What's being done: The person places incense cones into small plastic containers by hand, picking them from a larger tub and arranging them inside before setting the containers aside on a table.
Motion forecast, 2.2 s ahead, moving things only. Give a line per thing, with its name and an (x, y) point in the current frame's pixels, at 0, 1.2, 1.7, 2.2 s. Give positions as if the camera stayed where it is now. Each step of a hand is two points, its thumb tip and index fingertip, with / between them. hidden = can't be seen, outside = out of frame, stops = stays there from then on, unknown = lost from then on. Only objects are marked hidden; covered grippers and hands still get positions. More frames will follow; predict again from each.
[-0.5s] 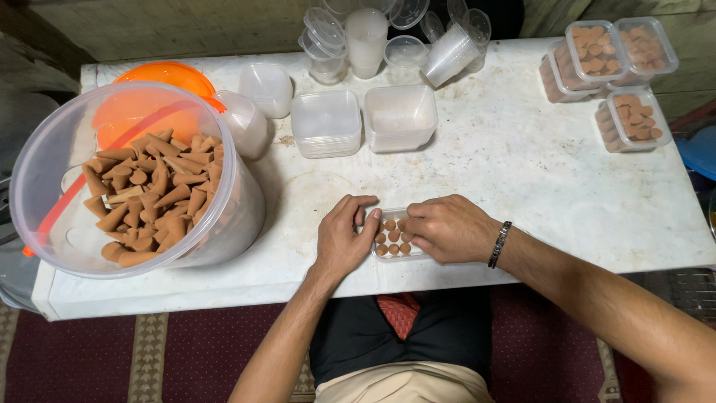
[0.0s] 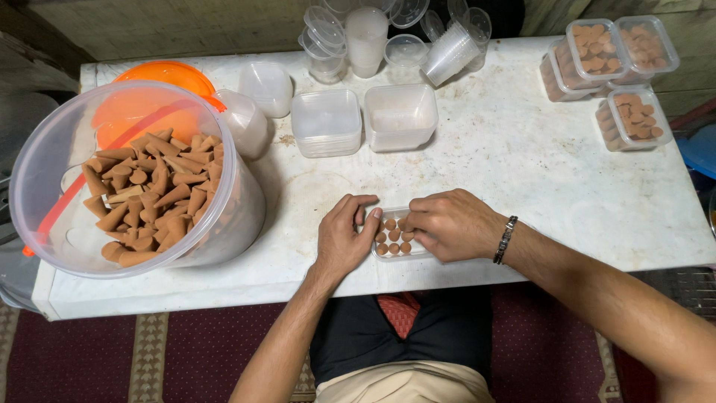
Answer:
left hand: (378, 211)/(376, 201) (27, 194)/(28, 173) (93, 183)/(94, 170) (119, 201)/(122, 190)
right hand: (419, 233)/(418, 232) (121, 186)/(110, 187) (148, 173)/(152, 173) (149, 177)/(161, 173)

